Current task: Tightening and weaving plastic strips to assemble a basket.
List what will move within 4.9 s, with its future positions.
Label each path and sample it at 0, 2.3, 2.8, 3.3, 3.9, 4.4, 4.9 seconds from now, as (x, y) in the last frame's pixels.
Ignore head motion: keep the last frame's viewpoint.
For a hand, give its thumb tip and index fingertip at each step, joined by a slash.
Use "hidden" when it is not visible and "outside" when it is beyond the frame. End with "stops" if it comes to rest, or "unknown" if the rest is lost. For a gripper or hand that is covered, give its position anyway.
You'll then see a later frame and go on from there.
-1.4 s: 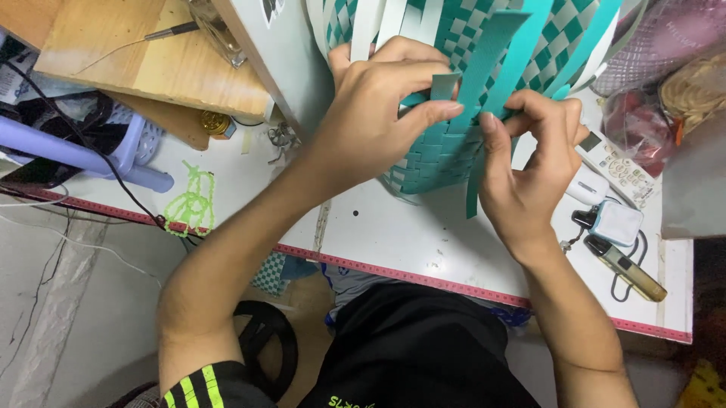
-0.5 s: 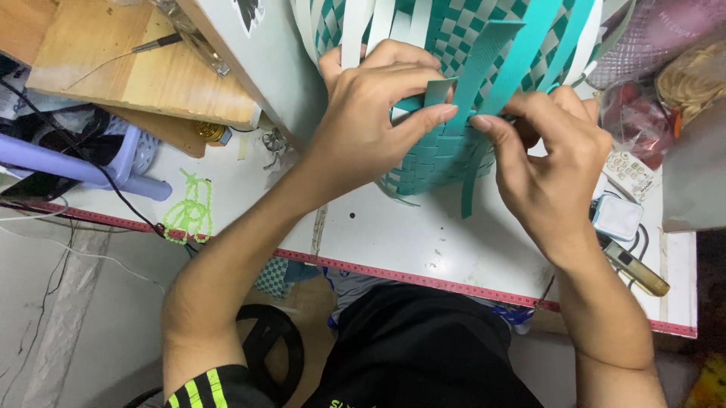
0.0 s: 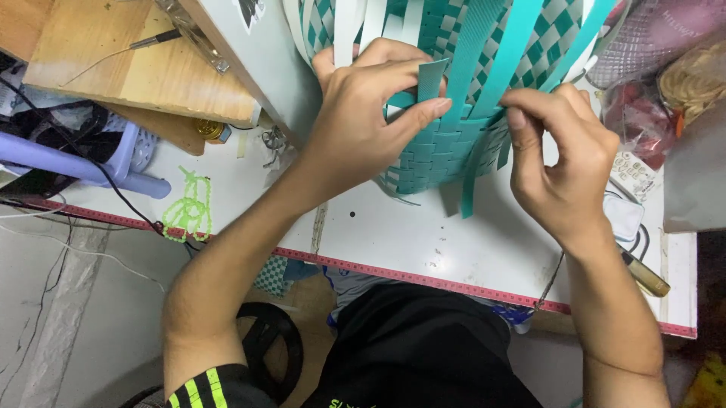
teal and white woven plastic basket: (459, 82) (456, 122) (449, 124) (439, 117) (443, 121) (443, 115) (441, 115)
right hand: (517, 106)/(505, 103) (500, 144)/(520, 118) (485, 155)/(480, 130) (458, 140)/(445, 105) (466, 129)/(468, 128) (455, 99)/(453, 115) (465, 111)/(461, 113)

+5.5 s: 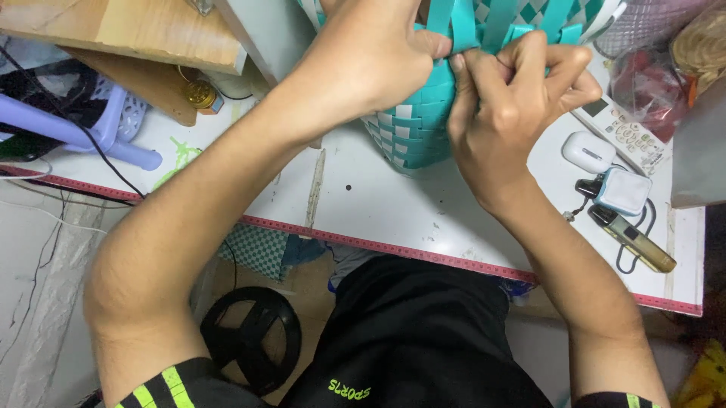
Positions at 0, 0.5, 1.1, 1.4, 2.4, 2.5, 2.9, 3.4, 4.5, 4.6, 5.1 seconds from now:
teal and white woven plastic basket: (448, 66) (457, 65) (462, 61) (467, 58) (476, 55) (478, 57) (474, 59) (471, 64) (481, 64) (483, 64) (489, 62)
left hand: (441, 40)/(415, 31) (458, 51)/(435, 32) (470, 55)/(482, 38) (472, 56)/(488, 42) (460, 62)/(467, 58) (458, 53)/(471, 57) (457, 51)/(432, 62) (466, 52)/(434, 58) (465, 64)/(481, 56) (465, 66)/(494, 44) (483, 74)/(487, 80)
right hand: (479, 46)/(475, 80) (489, 42)/(499, 86) (481, 66)/(485, 84) (490, 69)/(482, 106) (529, 84)/(520, 102) (510, 75)/(499, 103) (490, 70)/(497, 28) (504, 98)/(492, 63) (521, 44)/(553, 33) (510, 43)/(557, 93) (501, 127)/(508, 104)

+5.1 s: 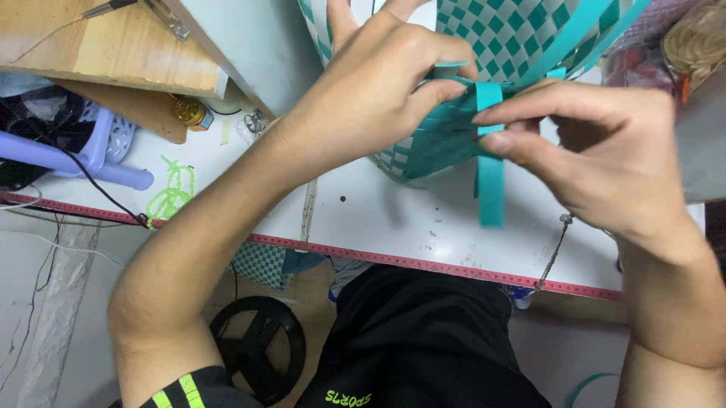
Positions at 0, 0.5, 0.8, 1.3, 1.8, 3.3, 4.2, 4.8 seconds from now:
teal and white woven plastic basket: (467, 74) (459, 77) (460, 78) (462, 78) (457, 77) (454, 71) (446, 74) (452, 77)
left hand: (462, 85)/(467, 91) (455, 77)/(414, 94) (458, 81)/(443, 78) (459, 83)/(441, 81) (449, 88)/(450, 83) (466, 19)/(445, 8) (458, 20)/(438, 21) (467, 38)/(440, 35)
right hand: (483, 138)/(489, 115) (463, 154)/(481, 163) (490, 105)/(495, 105) (496, 103)/(499, 102) (487, 102)/(495, 119) (455, 146)/(458, 117) (444, 127)/(454, 116) (444, 155)/(458, 130)

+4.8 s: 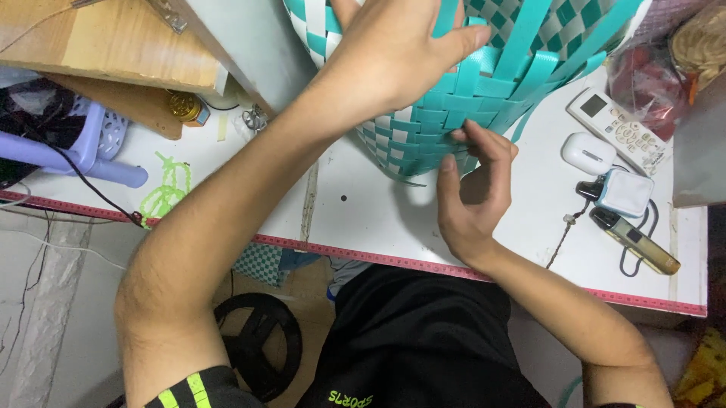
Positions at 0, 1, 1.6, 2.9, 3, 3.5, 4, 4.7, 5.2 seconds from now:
teal and white woven plastic basket: (463, 74) (466, 69) (468, 73) (467, 73) (469, 72) (469, 73) (471, 73) (477, 69) (475, 68)
left hand: (480, 33)/(452, 29) (510, 79)/(480, 38) (498, 82)/(465, 71) (480, 67)/(454, 72) (480, 73)/(458, 76) (460, 54)/(413, 64) (481, 56)/(433, 59) (431, 19)/(417, 51) (467, 66)/(428, 63)
right hand: (452, 155)/(468, 128) (460, 135)/(452, 153) (450, 138)/(457, 161) (442, 140)/(448, 161) (445, 140)/(450, 160) (454, 140)/(466, 164) (470, 133)/(484, 152) (504, 76)/(521, 80) (467, 86)/(462, 82)

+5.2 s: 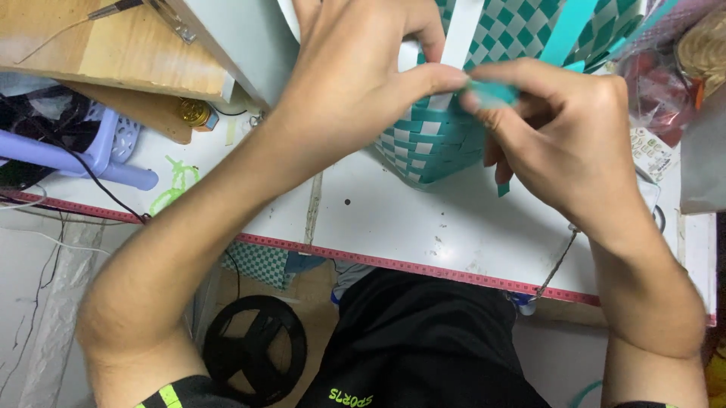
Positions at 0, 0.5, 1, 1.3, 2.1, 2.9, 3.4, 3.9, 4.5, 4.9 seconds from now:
teal and white woven plastic basket: (471, 77) (468, 74) (466, 78) (470, 79) (469, 74) (467, 75) (472, 76) (491, 78) stops
left hand: (463, 75)/(425, 72) (455, 70)/(420, 86) (442, 38)/(446, 27) (460, 42)/(419, 32) (462, 52)/(437, 54) (445, 56)/(409, 62) (475, 64)/(424, 63) (487, 82)/(448, 93) (472, 73)/(446, 85) (463, 71)/(459, 80)
right hand: (464, 94)/(459, 90) (463, 120)/(456, 115) (474, 76)/(509, 125) (493, 58)/(517, 111) (486, 81)/(511, 69) (462, 76)/(483, 80) (499, 61)/(513, 94) (541, 74)/(551, 50) (483, 127)/(512, 98) (482, 111)/(500, 112)

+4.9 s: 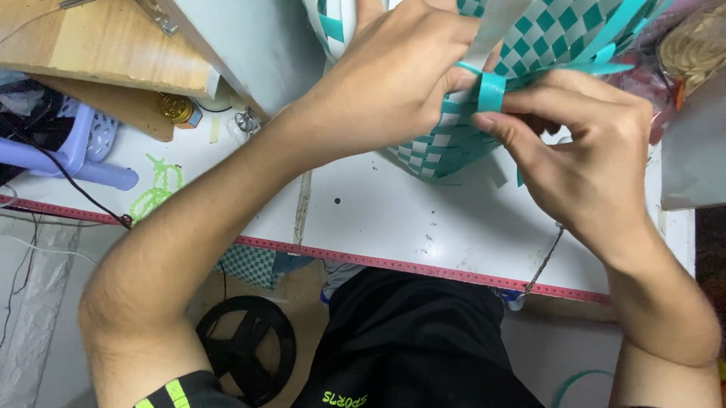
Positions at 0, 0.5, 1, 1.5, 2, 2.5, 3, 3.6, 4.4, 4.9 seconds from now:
teal and white woven plastic basket: (482, 74) (475, 73) (473, 71) (471, 70) (456, 74) (457, 72) (461, 74) stops
left hand: (457, 67)/(453, 77) (451, 88)/(452, 69) (442, 95)/(443, 85) (400, 96)/(423, 104) (407, 92)/(422, 87) (462, 85)/(431, 62) (447, 79)/(432, 60) (454, 86)/(438, 62) (458, 80)/(455, 66) (485, 72)/(439, 79)
right hand: (476, 108)/(493, 110) (485, 94)/(490, 110) (506, 111)/(508, 124) (495, 127)/(495, 135) (465, 107)/(468, 124) (472, 103)/(479, 121) (452, 135)/(448, 121) (458, 120)/(450, 134) (454, 119)/(452, 135) (472, 116)/(475, 133)

